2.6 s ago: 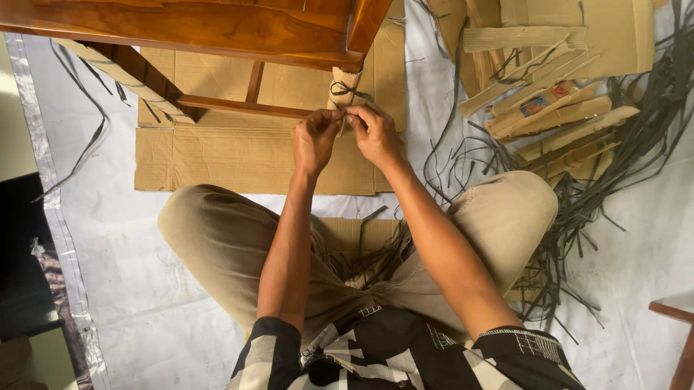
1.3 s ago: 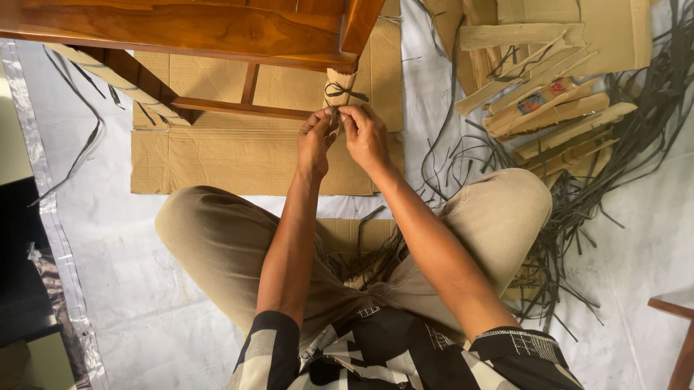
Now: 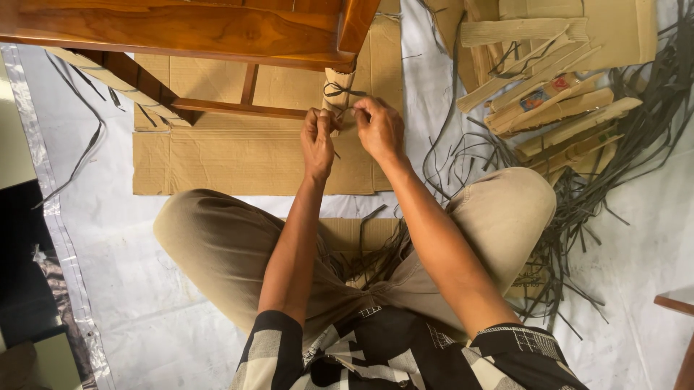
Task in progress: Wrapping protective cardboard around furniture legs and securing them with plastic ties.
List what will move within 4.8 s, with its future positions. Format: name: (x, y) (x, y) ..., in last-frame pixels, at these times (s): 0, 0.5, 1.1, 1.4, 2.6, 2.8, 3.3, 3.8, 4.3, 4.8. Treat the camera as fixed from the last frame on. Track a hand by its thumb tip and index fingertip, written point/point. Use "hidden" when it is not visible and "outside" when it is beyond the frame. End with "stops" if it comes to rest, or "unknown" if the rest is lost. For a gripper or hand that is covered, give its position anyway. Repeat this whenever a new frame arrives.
black plastic tie: (335, 124) (334, 114) (338, 112) (335, 113) (342, 113) (342, 111) (338, 110) (339, 111) (336, 109) (343, 105)
left hand: (322, 107)/(334, 122) (309, 105)/(315, 118) (333, 119)/(338, 128) (328, 110)/(333, 122) (337, 108)/(343, 117) (336, 109)/(341, 118) (336, 115)/(337, 121) (338, 113)/(335, 116) (330, 107)/(331, 112) (317, 99)/(319, 101)
right hand: (356, 112)/(354, 109) (358, 105)/(361, 104) (346, 116)/(342, 105) (339, 118)/(334, 113) (345, 122)/(341, 123) (345, 118)/(347, 117) (342, 120)/(338, 113) (340, 121)/(334, 115) (338, 121)/(337, 115) (354, 116)/(355, 112)

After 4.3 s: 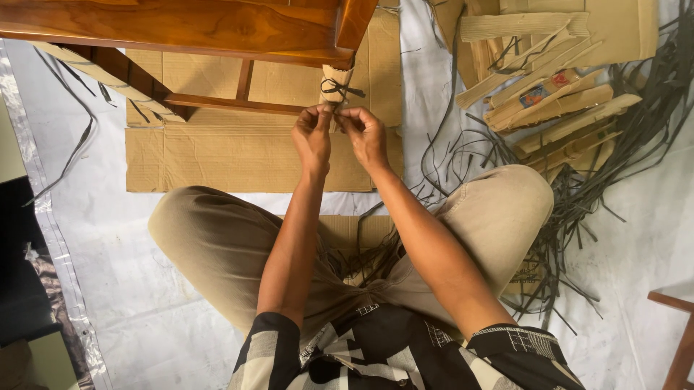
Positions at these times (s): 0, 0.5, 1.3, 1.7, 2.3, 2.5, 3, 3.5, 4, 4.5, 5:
black plastic tie: (335, 106) (342, 102) (348, 106) (358, 101) stops
black plastic tie: hidden hidden hidden hidden hidden (452, 189) (454, 179) (429, 168) (388, 125) (369, 91) (365, 87)
left hand: (329, 105)/(330, 109) (316, 96)/(318, 98) (338, 99)/(337, 97) (348, 116)/(344, 117) (387, 186)/(386, 183) (391, 192)/(390, 188) (386, 187)/(386, 184) (373, 177)/(372, 176) (344, 133)/(345, 139) (318, 88)/(327, 65) (329, 96)/(334, 78)
right hand: (338, 118)/(337, 112) (354, 113)/(354, 109) (358, 118)/(357, 117) (369, 145)/(368, 144) (422, 179)/(420, 177) (446, 189)/(447, 188) (450, 179)/(447, 176) (415, 153)/(415, 147) (386, 133)/(390, 126) (375, 100)/(373, 93) (362, 90)/(364, 83)

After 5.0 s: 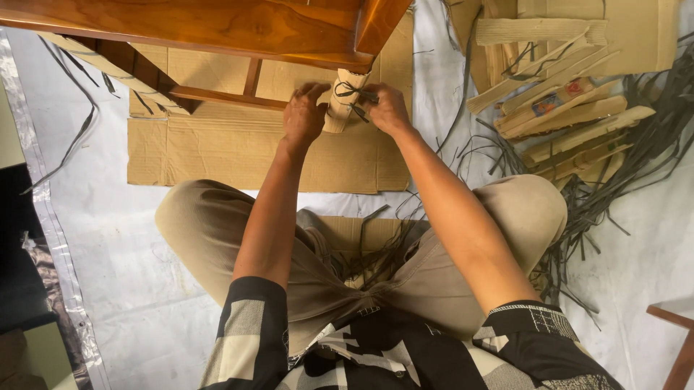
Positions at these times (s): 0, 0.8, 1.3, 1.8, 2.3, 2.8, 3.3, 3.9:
black plastic tie: (362, 97) (331, 97) (327, 115) (344, 135) (345, 139) (342, 132) stops
left hand: (326, 105)/(331, 87) (321, 104)/(321, 107) (329, 127)/(328, 126) (346, 135)/(343, 137) (347, 135)/(345, 134) (348, 147)/(348, 144) (338, 134)/(335, 136) (331, 126)/(340, 129)
right hand: (359, 100)/(361, 93) (358, 102)/(358, 99) (358, 128)/(358, 122) (356, 144)/(351, 143) (361, 136)/(358, 134) (342, 134)/(345, 130) stops

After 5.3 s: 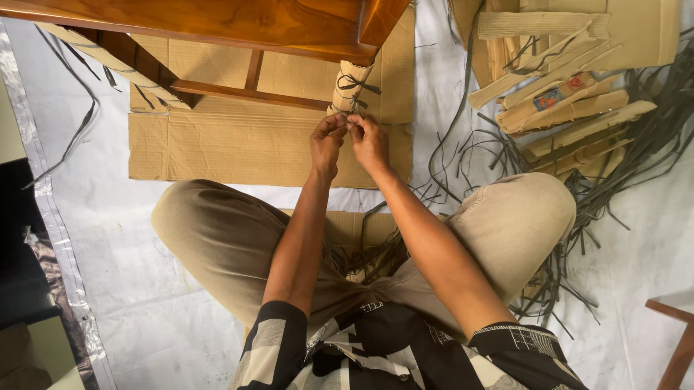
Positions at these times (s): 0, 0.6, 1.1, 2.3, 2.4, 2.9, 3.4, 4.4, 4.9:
left hand: (345, 128)/(343, 119) (341, 127)/(340, 128) (334, 125)/(332, 127) (342, 134)/(344, 132) (344, 132)/(343, 131) (336, 119)/(340, 123) (341, 118)/(340, 121) (342, 127)/(342, 126) (345, 131)/(346, 127)
right hand: (349, 125)/(347, 120) (352, 123)/(350, 117) (364, 111)/(368, 111) (349, 124)/(346, 115) stops

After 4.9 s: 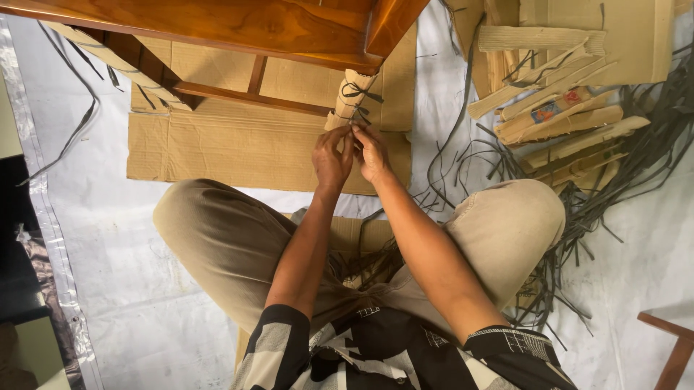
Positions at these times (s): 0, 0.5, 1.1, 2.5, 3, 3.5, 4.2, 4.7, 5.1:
black plastic tie: (350, 124) (351, 123) (348, 122) (359, 116) (359, 129) (366, 128) (380, 133) stops
black plastic tie: hidden hidden hidden hidden hidden hidden (442, 190) (445, 190) (419, 177)
left hand: (350, 135)/(352, 130) (345, 129)/(347, 126) (344, 126)/(343, 125) (347, 130)/(344, 127) (355, 126)/(350, 131) (364, 143)/(362, 149) (408, 193)/(405, 190) (397, 193)/(395, 191) (407, 166)/(407, 172)
right hand: (353, 127)/(352, 121) (351, 128)/(350, 123) (350, 127)/(352, 122) (365, 126)/(365, 128) (361, 144)/(361, 144) (383, 172)/(384, 169) (451, 194)/(454, 190) (455, 191)/(458, 183) (417, 184)/(410, 177)

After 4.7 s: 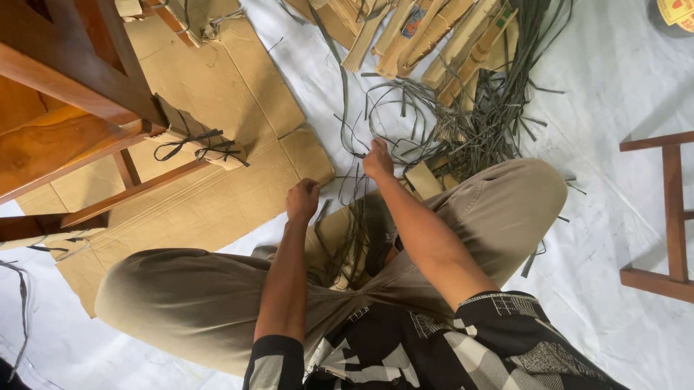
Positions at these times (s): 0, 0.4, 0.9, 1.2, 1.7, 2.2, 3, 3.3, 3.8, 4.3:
black plastic tie: (363, 155) (319, 168) (302, 166) (292, 168) (281, 178) (260, 154) (261, 169) (260, 170) (254, 174) (241, 172)
left hand: (317, 187)/(317, 185) (303, 164)/(311, 166) (302, 180)/(303, 179) (300, 194)/(300, 189) (288, 187)/(289, 183) (250, 178)/(229, 168) (251, 184)/(220, 157) (250, 180)/(230, 161) (250, 182)/(236, 156) (244, 177)/(243, 176)
right hand: (371, 152)/(373, 141) (316, 179)/(307, 175) (302, 172)/(307, 176) (285, 160)/(287, 158) (265, 154)/(264, 160) (266, 140)/(266, 142) (275, 151)/(280, 149) (275, 150)/(280, 149) (270, 150)/(272, 150) (257, 154)/(262, 155)

